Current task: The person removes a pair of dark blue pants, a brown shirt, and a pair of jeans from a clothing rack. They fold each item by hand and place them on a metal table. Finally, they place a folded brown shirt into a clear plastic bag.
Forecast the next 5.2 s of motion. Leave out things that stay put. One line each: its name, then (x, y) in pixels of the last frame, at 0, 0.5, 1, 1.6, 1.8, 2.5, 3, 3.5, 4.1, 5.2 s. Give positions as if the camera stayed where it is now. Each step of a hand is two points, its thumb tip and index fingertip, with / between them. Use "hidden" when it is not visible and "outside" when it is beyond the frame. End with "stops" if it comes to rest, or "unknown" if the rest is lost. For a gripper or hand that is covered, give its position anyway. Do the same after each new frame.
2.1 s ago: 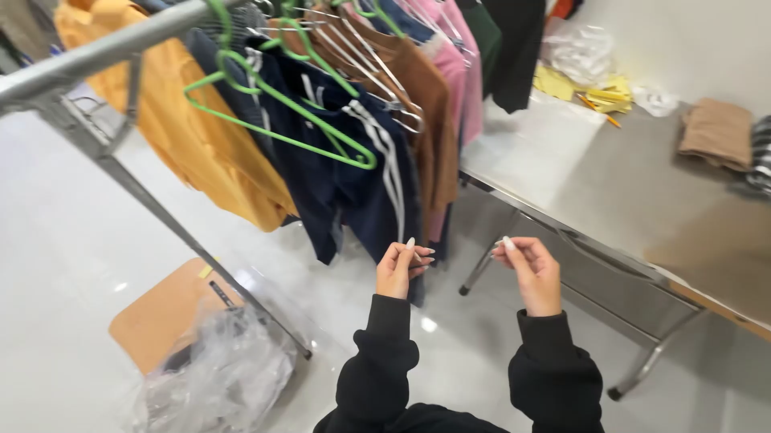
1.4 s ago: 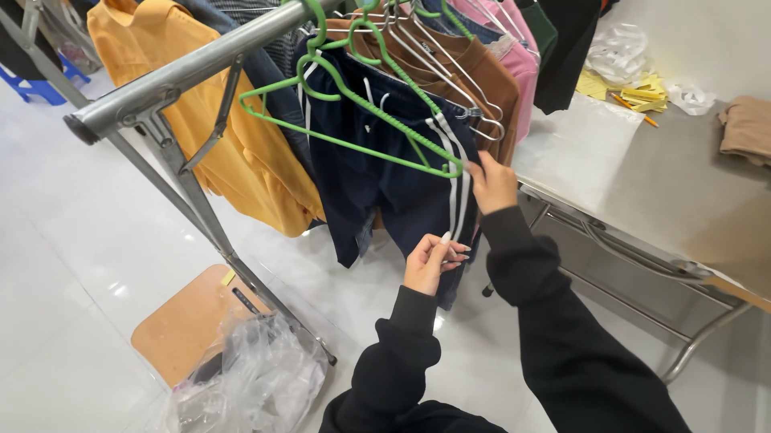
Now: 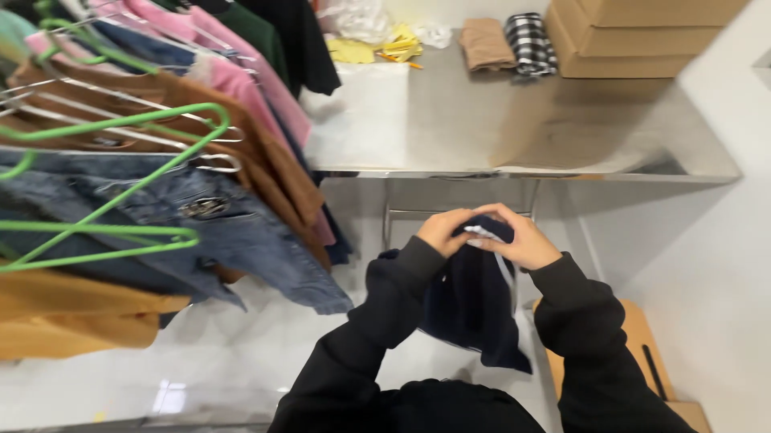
navy pants with white stripes: (472, 291) (566, 274) (565, 261) (559, 255) (561, 260) (522, 253) (521, 239) (554, 249) (554, 239) (513, 250)
left hand: (478, 235)/(481, 213) (485, 261)/(476, 241) (500, 222)/(493, 228) (506, 235)/(496, 221) (562, 253)/(537, 241) (504, 205)/(492, 209) (499, 188)/(486, 202) (540, 225)/(506, 176) (544, 185)/(515, 174) (476, 190)/(453, 197)
right hand: (473, 243)/(473, 211) (612, 223)/(611, 209) (618, 202)/(621, 206) (610, 197)/(611, 202) (609, 206)/(612, 211) (537, 216)/(540, 205) (516, 263)/(535, 205) (569, 195)/(561, 191) (567, 194)/(575, 205) (553, 205)/(545, 201)

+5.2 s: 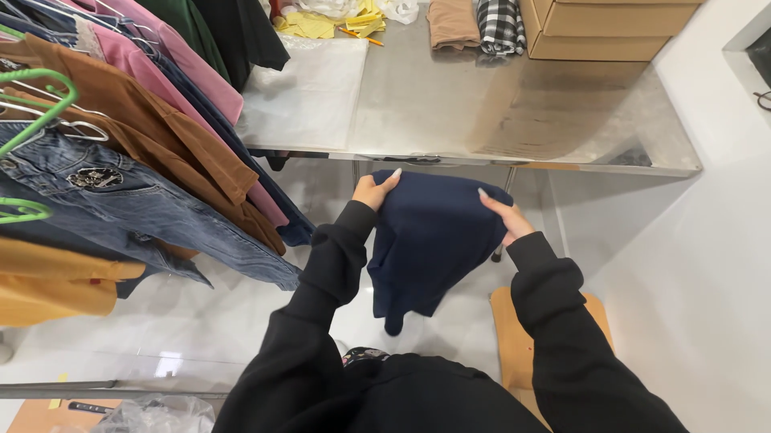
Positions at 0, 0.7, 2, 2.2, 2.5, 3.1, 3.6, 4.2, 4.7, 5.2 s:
navy pants with white stripes: (434, 238) (466, 242) (456, 227) (456, 230) (455, 241) (444, 240) (452, 206) (439, 157) (420, 120) (427, 160)
left hand: (403, 175)/(386, 182) (440, 222)/(429, 219) (414, 178)/(411, 159) (430, 197)/(414, 164) (430, 216)/(389, 160) (420, 198)/(388, 157) (397, 183)/(377, 163) (424, 128)/(410, 115) (411, 77)/(403, 90) (400, 82)/(396, 87)
right hand: (479, 194)/(476, 189) (501, 179)/(491, 183) (491, 224)/(507, 188) (490, 205)/(507, 184) (499, 196)/(491, 198) (484, 213)/(498, 195) (493, 174)/(500, 168) (488, 105)/(483, 124) (484, 127)/(520, 95) (445, 128)/(471, 129)

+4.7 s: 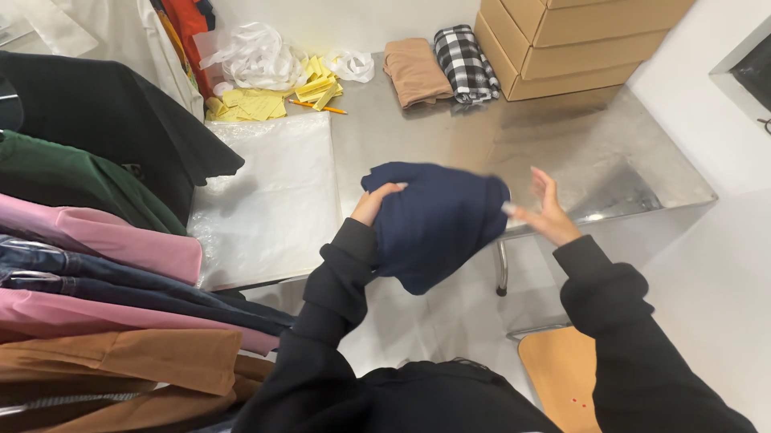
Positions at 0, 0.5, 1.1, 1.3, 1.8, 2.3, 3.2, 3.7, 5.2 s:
navy pants with white stripes: (434, 223) (438, 247) (441, 225) (461, 231) (454, 218) (488, 229) (481, 172) (489, 82) (479, 40)
left hand: (419, 184)/(400, 182) (397, 178)/(388, 177) (419, 200)/(400, 199) (452, 196)/(420, 182) (431, 192)/(412, 175) (467, 198)/(441, 171) (460, 137)/(462, 157) (449, 90)/(472, 97) (477, 75)/(477, 81)
right hand: (509, 215)/(536, 170) (454, 212)/(476, 200) (465, 208)/(480, 207) (447, 208)/(473, 199) (510, 189)/(482, 194) (496, 219)/(501, 208) (488, 185)/(508, 149) (500, 85)/(512, 77) (534, 57)/(530, 55)

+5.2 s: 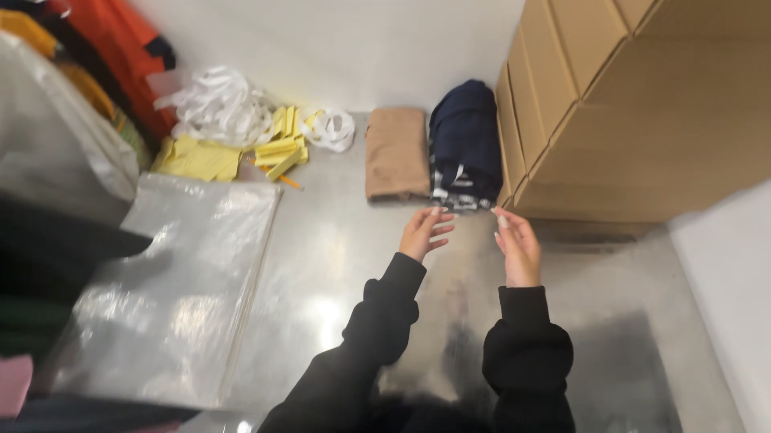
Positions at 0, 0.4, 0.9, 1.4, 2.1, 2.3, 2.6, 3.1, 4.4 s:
left hand: (437, 210)/(442, 210) (351, 276)/(363, 273) outside outside outside outside outside outside outside
right hand: (501, 221)/(500, 212) (511, 308)/(500, 293) outside outside outside outside outside outside outside

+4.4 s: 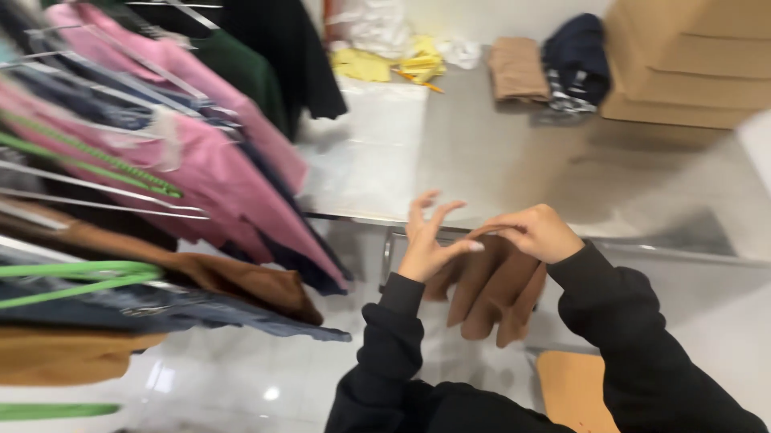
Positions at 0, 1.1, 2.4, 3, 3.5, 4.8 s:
brown shirt: (496, 283) (601, 345) (590, 318) (571, 321) (536, 305) (548, 290)
left hand: (482, 249)/(464, 203) (508, 276)/(500, 269) (609, 244)/(609, 266) (639, 289)/(614, 281) (616, 294)/(609, 283) (570, 269)/(555, 251)
right hand: (494, 229)/(479, 223) (727, 306)/(716, 295) (616, 290)/(616, 253) (593, 293)/(595, 269) (576, 296)/(575, 274) (604, 267)/(608, 262)

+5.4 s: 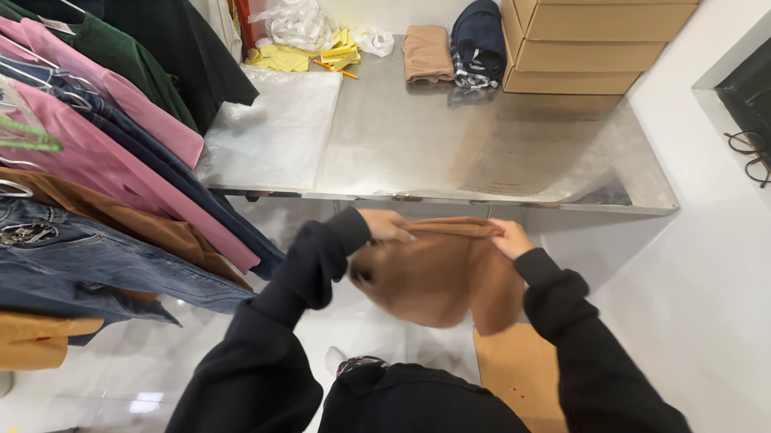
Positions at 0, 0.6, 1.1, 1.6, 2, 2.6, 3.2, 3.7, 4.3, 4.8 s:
brown shirt: (440, 271) (427, 273) (436, 251) (440, 261) (416, 240) (447, 276) (458, 247) (440, 268) (428, 238) (420, 250)
left hand: (417, 243)/(412, 240) (422, 195)/(412, 191) (410, 224)/(389, 214) (429, 238)/(428, 222) (416, 195)/(394, 192) (420, 256)/(385, 199) (423, 221)/(422, 224) (417, 225)/(411, 238) (406, 220)/(442, 247) (391, 218)/(405, 210)
right hand: (486, 238)/(480, 220) (441, 255)/(434, 240) (453, 217)/(457, 215) (502, 222)/(489, 224) (456, 240)/(466, 209) (471, 223)/(468, 231) (516, 220)/(500, 222) (480, 242)/(490, 232) (466, 227)/(460, 232) (465, 258)/(467, 260)

